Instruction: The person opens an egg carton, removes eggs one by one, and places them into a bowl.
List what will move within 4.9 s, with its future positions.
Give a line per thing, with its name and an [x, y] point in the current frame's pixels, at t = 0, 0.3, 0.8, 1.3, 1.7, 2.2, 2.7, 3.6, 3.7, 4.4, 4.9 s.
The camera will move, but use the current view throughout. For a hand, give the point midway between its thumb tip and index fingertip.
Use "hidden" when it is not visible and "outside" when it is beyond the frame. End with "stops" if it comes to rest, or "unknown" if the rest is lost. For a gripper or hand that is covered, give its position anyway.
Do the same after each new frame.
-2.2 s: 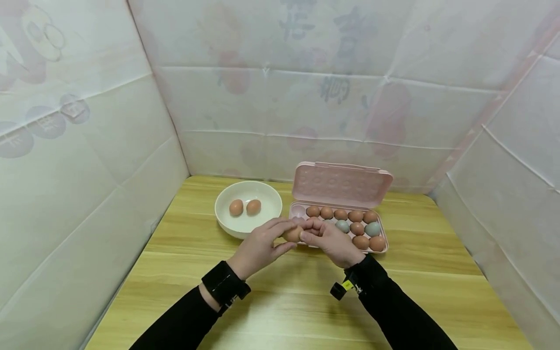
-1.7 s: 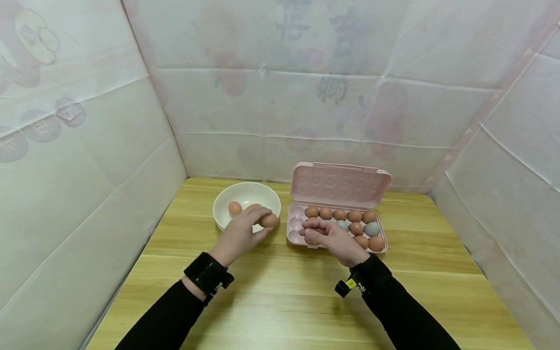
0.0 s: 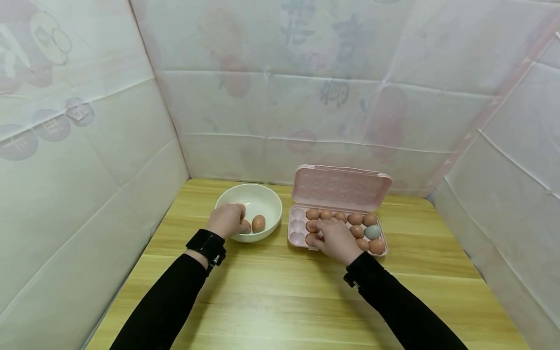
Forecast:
brown egg: [312, 239] [313, 239] [313, 239] [313, 240] [313, 239] [312, 236] [305, 230] [302, 238] [302, 238] [255, 215] [235, 214]
left hand: [236, 227] [235, 227] [238, 225] [253, 225] [270, 242] [276, 245] [287, 236] [300, 243] [300, 243] [253, 216] [233, 219]
right hand: [307, 237] [308, 241] [308, 244] [309, 241] [307, 240] [306, 235] [309, 229] [306, 238] [307, 238] [316, 237] [319, 239]

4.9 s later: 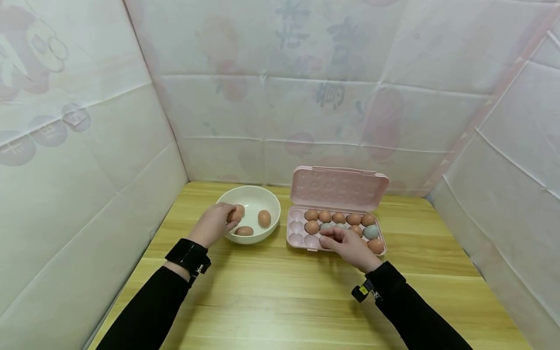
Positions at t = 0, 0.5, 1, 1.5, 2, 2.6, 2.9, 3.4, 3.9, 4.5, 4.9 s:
left hand: [232, 220] [230, 224] [229, 225] [231, 224] [234, 223] [269, 236] [282, 256] [286, 264] [286, 264] [286, 263] [283, 247]
right hand: [317, 239] [317, 239] [315, 241] [315, 240] [314, 232] [308, 223] [307, 222] [303, 226] [305, 227] [306, 224] [306, 222]

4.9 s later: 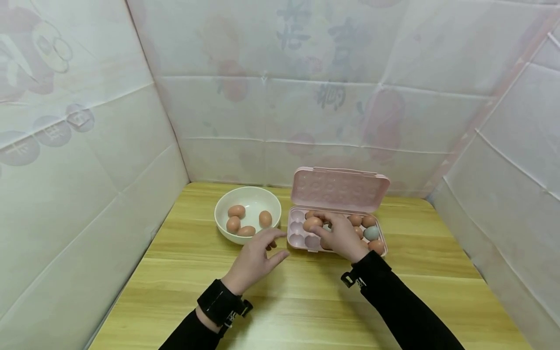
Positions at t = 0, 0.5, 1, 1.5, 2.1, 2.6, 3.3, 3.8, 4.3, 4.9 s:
brown egg: [312, 225] [309, 225] [303, 233] [301, 238] [298, 243] [297, 243] [254, 216] [251, 215] [251, 218] [252, 221]
left hand: [284, 247] [285, 232] [293, 234] [299, 241] [300, 247] [297, 245] [253, 217] [250, 214] [249, 218] [248, 221]
right hand: [307, 223] [310, 222] [305, 231] [303, 234] [301, 236] [300, 238] [309, 241] [306, 245] [307, 244] [314, 222]

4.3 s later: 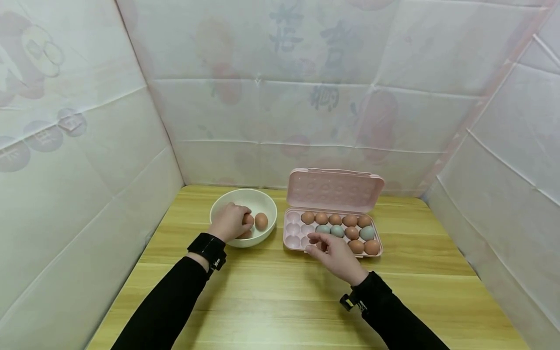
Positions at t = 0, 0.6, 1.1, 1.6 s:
left hand: [245, 220] [243, 223] [242, 223] [258, 219]
right hand: [303, 245] [310, 223] [307, 213] [302, 214]

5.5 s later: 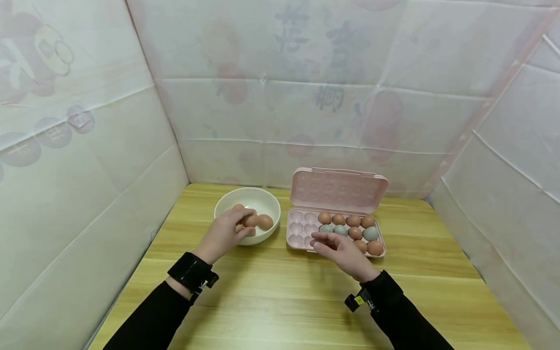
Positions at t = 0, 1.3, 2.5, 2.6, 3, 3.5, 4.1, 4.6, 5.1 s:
brown egg: [250, 221] [232, 221] hidden hidden [231, 221] stops
brown egg: hidden [325, 244] [326, 243] [326, 243] [325, 243] [326, 242] [314, 236] [303, 244] [298, 247]
left hand: [248, 224] [230, 219] [239, 217] [239, 221] [255, 233] [273, 253] [286, 249] [298, 249] [296, 253]
right hand: [311, 243] [322, 242] [320, 240] [321, 243] [323, 246] [323, 244] [317, 233] [312, 247] [304, 249]

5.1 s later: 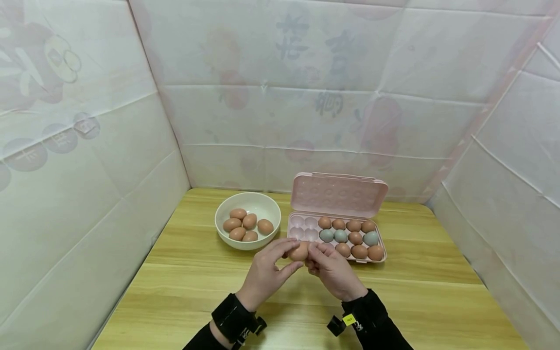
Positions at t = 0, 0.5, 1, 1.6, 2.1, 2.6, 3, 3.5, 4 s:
brown egg: [298, 251] [299, 251] [293, 248] [259, 221] [259, 224] [261, 227] stops
left hand: [296, 256] [296, 256] [289, 253] [256, 223] [260, 225] [261, 231] stops
right hand: [303, 253] [305, 255] [304, 249] [313, 254] [326, 248] [330, 244] [326, 238] [325, 234] [323, 235]

